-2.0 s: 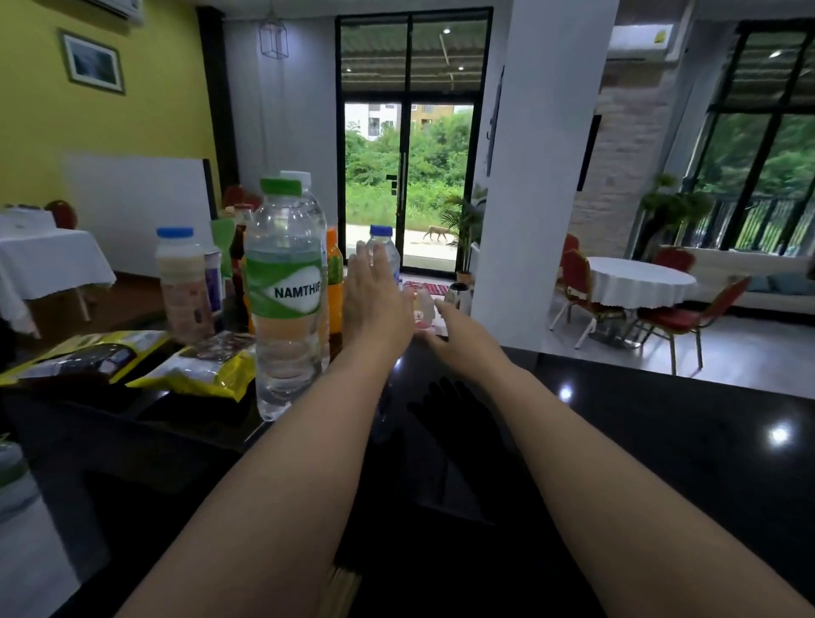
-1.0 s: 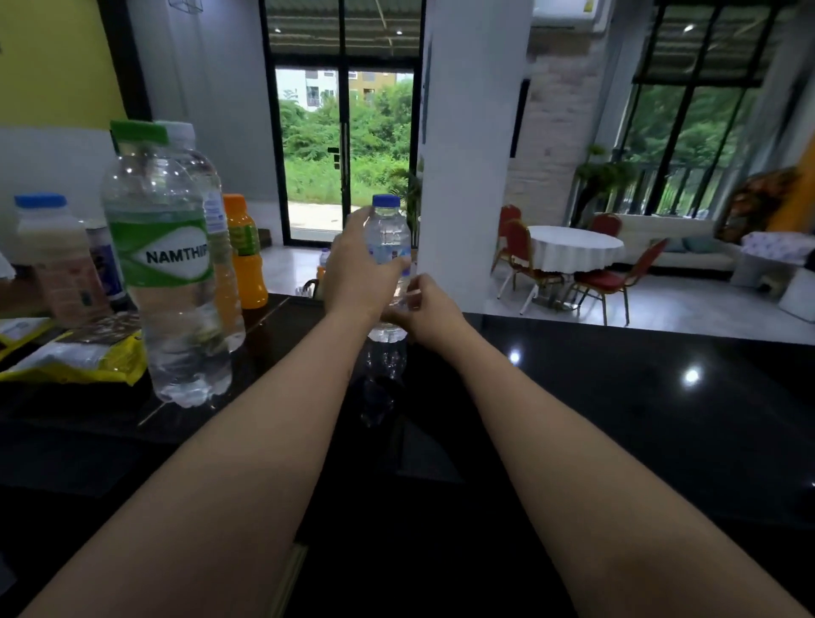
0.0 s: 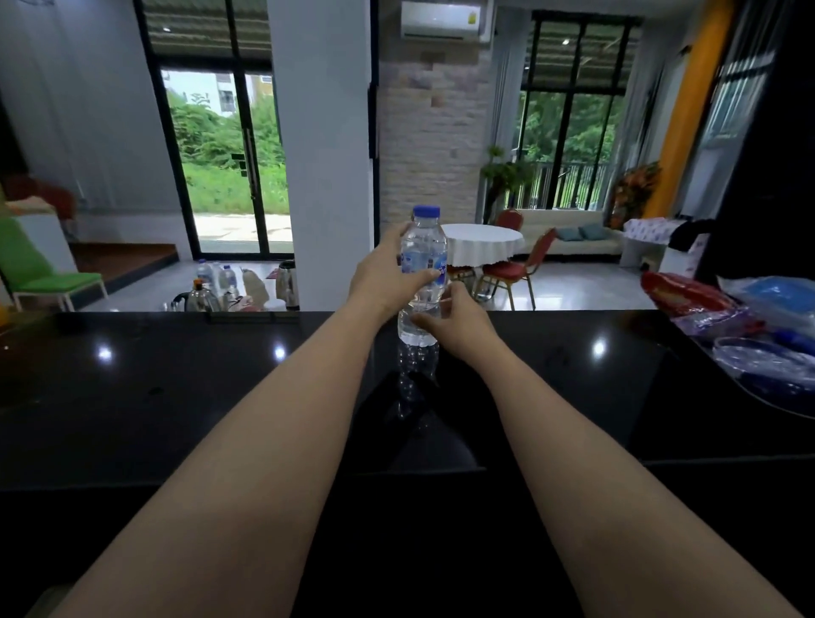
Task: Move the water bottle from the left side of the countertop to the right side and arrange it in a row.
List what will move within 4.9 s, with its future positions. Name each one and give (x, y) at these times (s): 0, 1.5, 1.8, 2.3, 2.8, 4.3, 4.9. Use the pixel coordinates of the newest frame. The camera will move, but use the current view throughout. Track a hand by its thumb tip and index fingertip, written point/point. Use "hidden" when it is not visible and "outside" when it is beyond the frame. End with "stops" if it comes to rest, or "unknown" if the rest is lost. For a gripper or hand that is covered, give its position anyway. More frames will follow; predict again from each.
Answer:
small water bottle with blue cap: (422, 276) (436, 268) stops
Namthip water bottle with green label: outside outside outside outside outside (332, 251) (381, 241)
left hand: (437, 273)/(411, 224) (377, 289)/(350, 260) (254, 320)/(232, 279) outside outside (338, 275)/(300, 222) (388, 264)/(355, 226)
right hand: (410, 314)/(436, 299) (434, 298)/(450, 280) (334, 333)/(362, 288) outside/(23, 309) outside (315, 320)/(354, 287) (369, 302)/(401, 270)

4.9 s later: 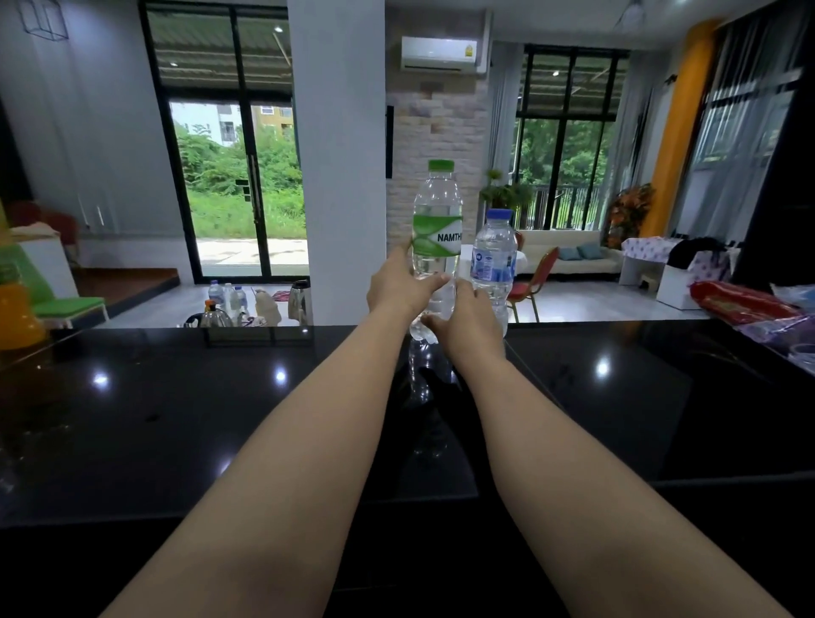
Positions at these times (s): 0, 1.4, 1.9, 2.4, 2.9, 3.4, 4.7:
Namthip water bottle with green label: (436, 250) (454, 252) stops
tall water bottle with white cap: outside outside outside outside outside (281, 266) (402, 247)
left hand: (449, 272)/(409, 234) (222, 308)/(189, 260) outside outside outside (282, 273)/(229, 193) (405, 267)/(374, 217)
right hand: (426, 313)/(456, 279) (276, 336)/(320, 270) outside/(4, 285) outside outside/(9, 301) (247, 341)/(307, 296) (391, 297)/(428, 260)

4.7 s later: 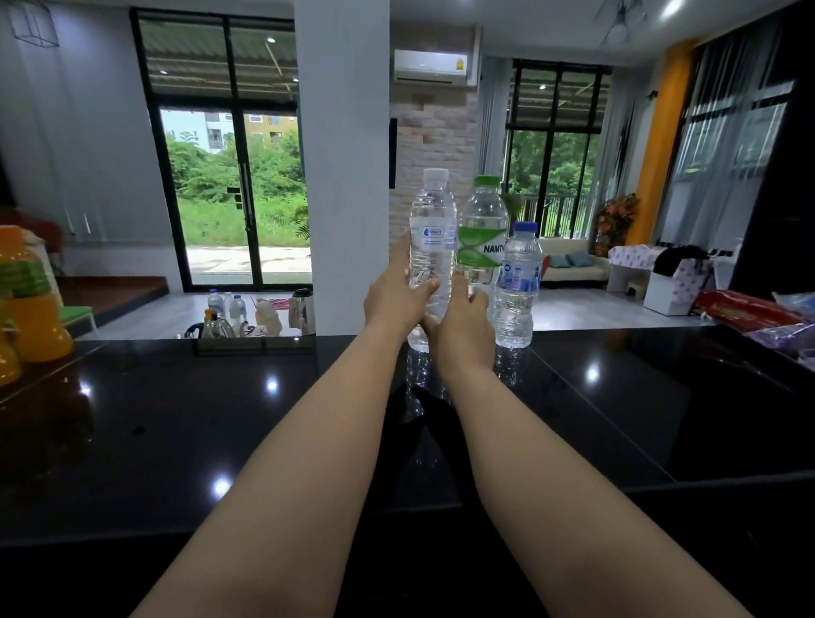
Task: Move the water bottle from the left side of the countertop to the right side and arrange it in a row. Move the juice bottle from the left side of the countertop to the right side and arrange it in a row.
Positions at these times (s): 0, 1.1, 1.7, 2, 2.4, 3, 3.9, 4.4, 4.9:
orange juice bottle: (6, 350) (6, 350) (6, 350) (6, 350) outside outside (340, 321) (375, 301) (390, 295)
left hand: (437, 278)/(406, 230) (185, 325)/(167, 284) outside outside outside outside (344, 286)/(324, 264) (385, 270)/(364, 257) (395, 279)/(381, 251)
right hand: (423, 308)/(457, 271) (238, 342)/(272, 288) outside/(16, 304) outside/(2, 289) outside outside/(6, 308) (321, 361)/(351, 334) (365, 336)/(385, 315) (387, 328)/(408, 315)

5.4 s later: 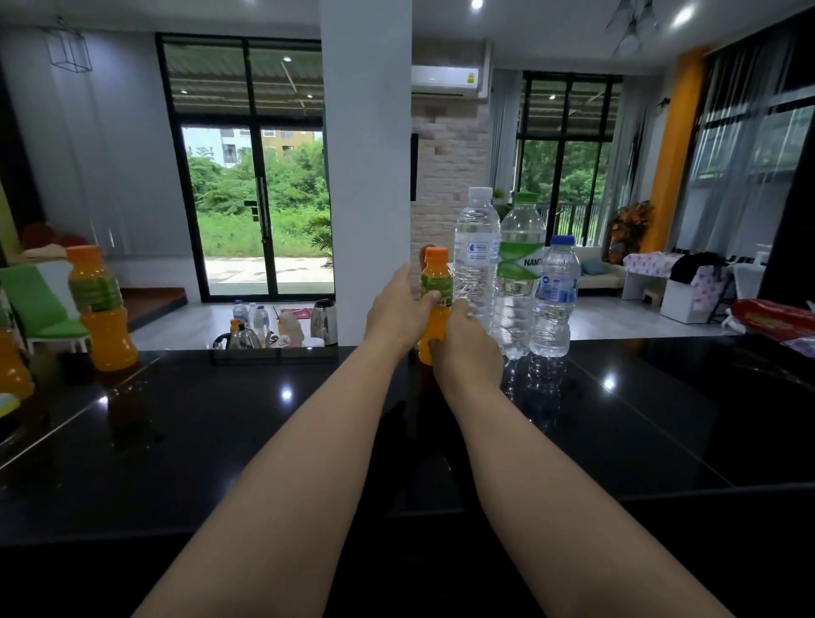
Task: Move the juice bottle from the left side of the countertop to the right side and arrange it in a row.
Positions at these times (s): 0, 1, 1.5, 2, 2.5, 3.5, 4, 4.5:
orange juice bottle: (10, 350) outside outside (25, 324) (194, 338) (390, 336) (395, 333) (462, 323)
orange juice bottle: (101, 308) (101, 308) (90, 309) (121, 309) (275, 323) (442, 319) (441, 317) (435, 306)
left hand: (436, 290)/(406, 259) outside outside (45, 311)/(11, 272) (216, 324)/(191, 288) (411, 323)/(378, 280) (414, 320)/(379, 292) (479, 328)/(453, 284)
right hand: (442, 333)/(457, 309) (76, 343)/(119, 299) (61, 320)/(118, 283) (105, 312)/(144, 298) (260, 325)/(294, 309) (432, 322)/(460, 304) (432, 328)/(469, 300) (436, 379)/(456, 326)

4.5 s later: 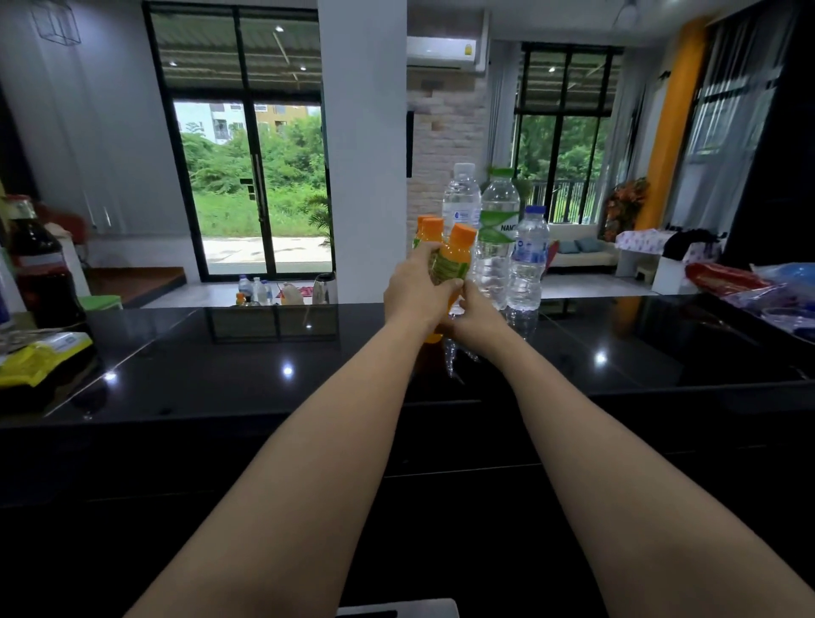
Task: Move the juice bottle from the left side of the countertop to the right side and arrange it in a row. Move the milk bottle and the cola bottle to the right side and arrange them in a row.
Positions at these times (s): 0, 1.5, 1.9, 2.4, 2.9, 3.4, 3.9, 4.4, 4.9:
milk bottle with blue cap: outside outside outside outside outside outside outside (80, 246) (250, 268)
glass cola bottle: (41, 264) (41, 264) (41, 264) (41, 264) (41, 264) (37, 263) (50, 262) (190, 247) (332, 262)
left hand: (460, 276)/(440, 242) (437, 277)/(424, 262) (379, 287)/(362, 272) (174, 285)/(158, 256) outside outside outside (89, 237)/(55, 203) (264, 256)/(242, 228)
right hand: (427, 319)/(443, 279) (421, 304)/(445, 269) (433, 286)/(463, 254) (241, 291)/(276, 254) (2, 271)/(54, 229) (4, 269)/(49, 244) (18, 261)/(67, 241) (163, 245)/(204, 228) (308, 261)/(345, 235)

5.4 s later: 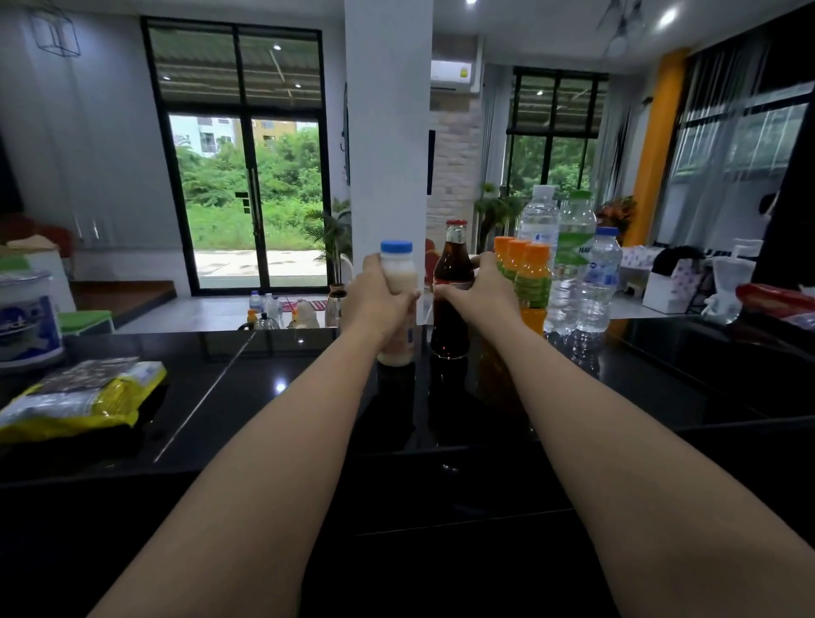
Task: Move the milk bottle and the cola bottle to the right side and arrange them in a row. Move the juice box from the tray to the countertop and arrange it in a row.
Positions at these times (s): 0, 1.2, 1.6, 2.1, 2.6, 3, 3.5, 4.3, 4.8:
milk bottle with blue cap: (396, 302) (414, 289) (416, 288) (420, 286) (425, 286) (424, 305) stops
left hand: (419, 287)/(388, 259) (428, 299)/(401, 285) (427, 305)/(404, 287) (430, 303)/(408, 287) (436, 307)/(418, 292) (426, 315)/(404, 301) (415, 397)/(379, 349) outside outside
right hand: (435, 286)/(464, 265) (445, 279)/(467, 251) (447, 296)/(481, 250) (449, 294)/(486, 246) (458, 297)/(484, 246) (448, 299)/(484, 252) (463, 384)/(491, 337) outside outside

